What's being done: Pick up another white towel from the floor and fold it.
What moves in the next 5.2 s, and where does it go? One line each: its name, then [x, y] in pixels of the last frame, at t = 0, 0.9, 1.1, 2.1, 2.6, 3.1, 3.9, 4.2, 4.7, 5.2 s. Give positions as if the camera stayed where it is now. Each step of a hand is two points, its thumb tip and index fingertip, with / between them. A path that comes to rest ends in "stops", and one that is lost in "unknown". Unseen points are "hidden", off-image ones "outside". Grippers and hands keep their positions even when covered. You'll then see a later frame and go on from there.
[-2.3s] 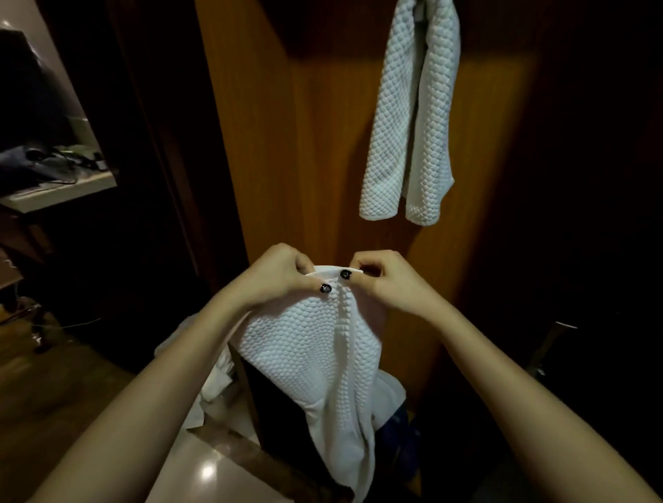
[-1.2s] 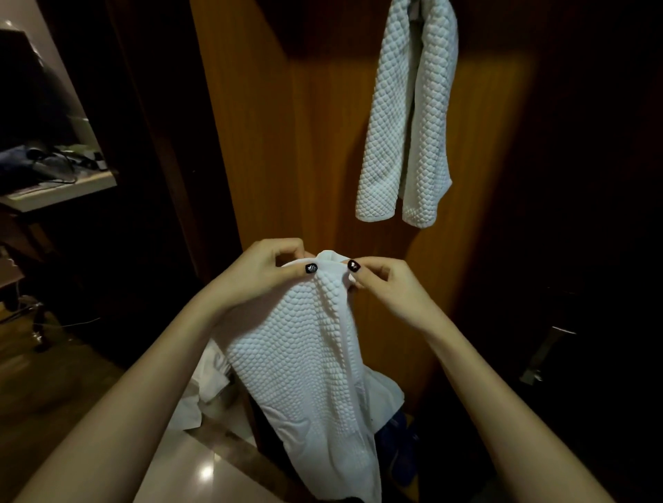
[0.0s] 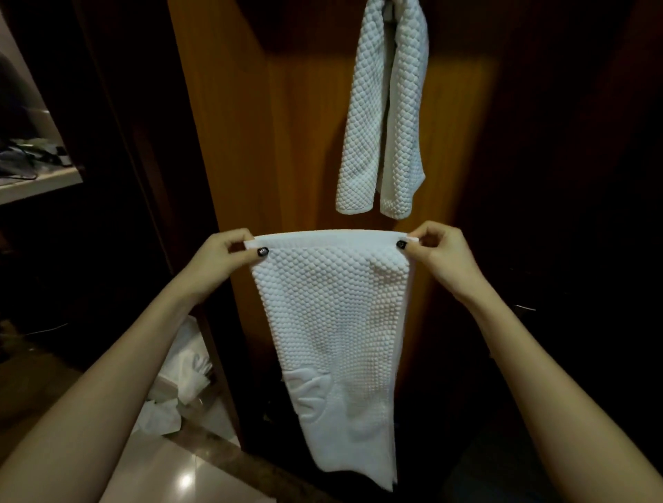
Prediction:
white waffle-textured towel: [337, 342] [310, 351] [314, 335] [313, 340] [316, 344] [322, 336] [351, 307] [365, 284] [368, 268] [362, 273]
left hand: [266, 253]/[256, 260] [253, 246]/[248, 255] [277, 235]/[272, 242] [301, 220]/[310, 214] [319, 253]/[315, 226] [299, 228]/[299, 216] [324, 186]/[306, 182] [335, 257]/[333, 254] [348, 232]/[340, 230] [346, 201]/[340, 196]
right hand: [398, 242]/[407, 246] [373, 259]/[371, 252] [356, 259]/[342, 253] [308, 230]/[314, 228] [305, 235]/[320, 232] [349, 241]/[364, 241] [366, 192]/[366, 181] [372, 172]/[374, 159] [388, 149]/[392, 139] [380, 150]/[387, 137]

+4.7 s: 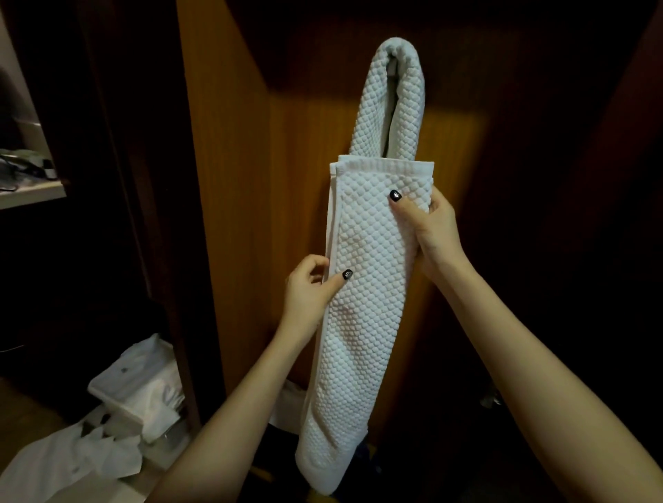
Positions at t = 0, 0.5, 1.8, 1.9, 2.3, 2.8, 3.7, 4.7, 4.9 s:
white waffle-textured towel: [365, 311] [358, 317] [370, 330] [376, 331] [385, 320] [389, 312] [379, 335] [381, 382] [385, 371]
left hand: [345, 272]/[337, 270] [345, 243]/[340, 237] [352, 206]/[350, 201] [355, 203]/[354, 194] [379, 211]/[375, 221] [392, 237]/[402, 228] [351, 293]/[333, 284] [370, 295]/[364, 282] [364, 295]/[351, 278]
right hand: [389, 195]/[394, 185] [382, 196]/[389, 184] [387, 210]/[387, 198] [394, 202]/[393, 193] [423, 157]/[413, 161] [460, 155]/[422, 165] [404, 248]/[394, 241] [417, 271]/[404, 261] [413, 267]/[403, 259]

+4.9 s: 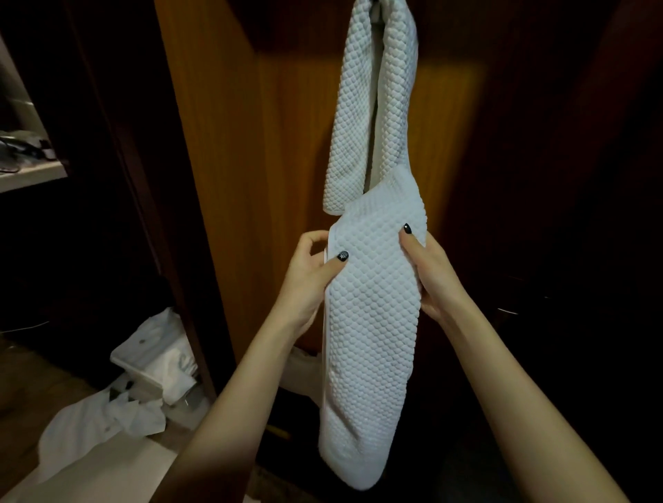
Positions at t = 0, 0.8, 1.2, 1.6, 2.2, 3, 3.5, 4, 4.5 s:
white waffle-textured towel: [371, 327] [358, 337] [346, 324] [348, 316] [358, 309] [378, 316] [383, 300] [382, 304] [342, 269]
left hand: [349, 254]/[337, 238] [344, 224]/[336, 232] [322, 255]/[312, 243] [327, 269]/[313, 265] [337, 252]/[330, 257] [355, 291]/[344, 279] [353, 271]/[353, 270] [357, 303]/[365, 299] [317, 269]/[329, 259]
right hand: [398, 225]/[389, 218] [411, 220]/[386, 231] [373, 246]/[367, 242] [371, 239]/[365, 234] [393, 224]/[384, 222] [402, 237]/[398, 220] [403, 217]/[396, 206] [418, 210]/[413, 196] [428, 179]/[421, 175]

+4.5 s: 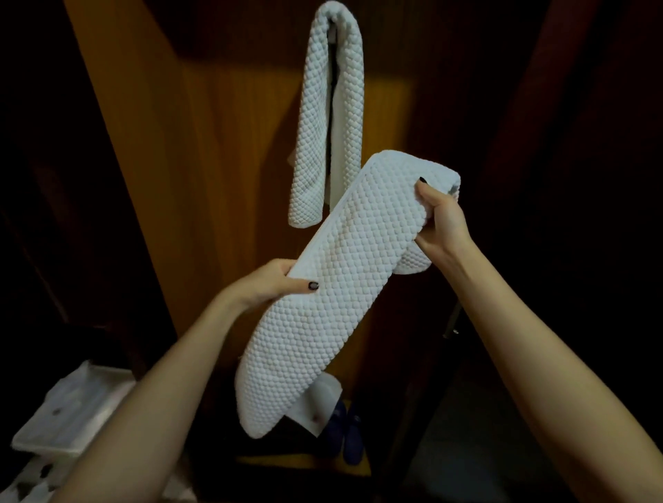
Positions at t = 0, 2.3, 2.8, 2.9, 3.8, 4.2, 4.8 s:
white waffle-textured towel: [342, 280] [291, 80] [295, 83] [292, 82] [294, 108] [296, 115] [293, 125]
left hand: [319, 285]/[323, 272] [305, 39]/[305, 52] [320, 17]/[325, 4] [320, 10]/[325, 3] [303, 65]/[313, 59] [299, 83]/[307, 80] [287, 56]/[305, 61]
right hand: [409, 188]/[401, 184] [388, 30]/[382, 40] [352, 17]/[349, 19] [352, 15]/[351, 21] [379, 17]/[358, 36] [362, 56]/[360, 57] [371, 91]/[362, 100]

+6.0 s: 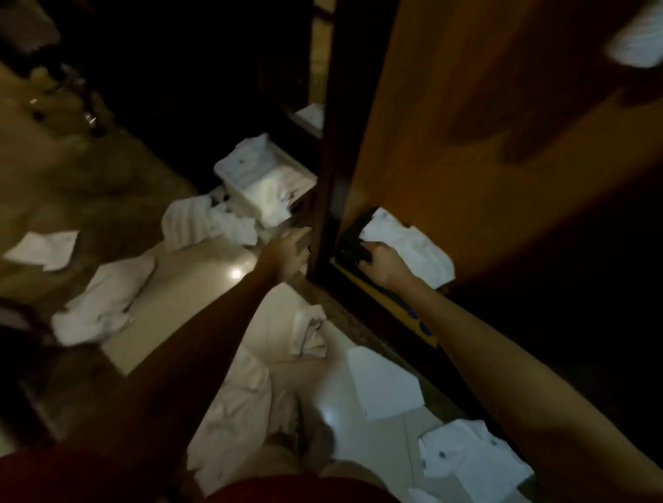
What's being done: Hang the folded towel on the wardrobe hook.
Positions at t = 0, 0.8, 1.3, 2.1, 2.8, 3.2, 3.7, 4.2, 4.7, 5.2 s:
white towel with blue embroidered logo: [236, 415] [236, 415] [238, 371] [236, 341] [251, 260] [364, 265] [513, 319] [545, 344] [530, 327] [537, 310]
left hand: [304, 253]/[305, 233] [181, 356]/[173, 354] [194, 347]/[183, 355] [182, 327]/[180, 328] [175, 245]/[163, 238] [299, 188]/[293, 198] [527, 227]/[534, 225] [647, 309]/[648, 297] [652, 260]/outside [626, 221]/[635, 224]
right hand: [361, 262]/[362, 251] [221, 323]/[220, 312] [233, 321]/[227, 312] [236, 292]/[244, 296] [318, 235]/[323, 241] [460, 233]/[465, 251] [637, 268]/[638, 244] outside outside outside

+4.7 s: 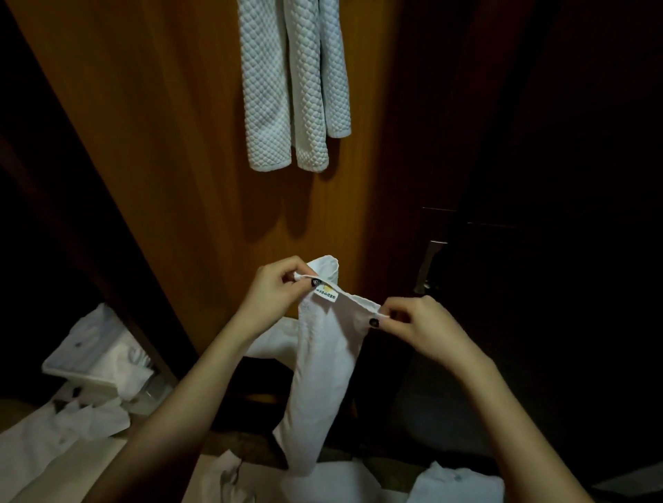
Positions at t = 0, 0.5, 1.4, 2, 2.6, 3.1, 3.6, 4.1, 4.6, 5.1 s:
white towel with blue embroidered logo: [323, 363] [300, 356] [319, 358] [300, 357] [275, 346] [282, 353] [270, 354] [277, 344] [256, 349] [260, 315]
left hand: [311, 282]/[317, 283] [260, 271]/[257, 272] [246, 270]/[239, 268] [242, 270]/[243, 254] [252, 236]/[250, 219] [271, 230]/[275, 220] [269, 229]/[275, 221] [253, 221]/[259, 213] [231, 208]/[245, 205] [184, 175]/[205, 165]
right hand: [372, 318]/[378, 323] [363, 309]/[375, 316] [380, 256]/[400, 267] [365, 263]/[375, 273] [315, 275]/[302, 269] [273, 234]/[282, 234] [267, 241]/[285, 239] [305, 250]/[318, 233] [280, 268]/[304, 259] [278, 184]/[298, 188]

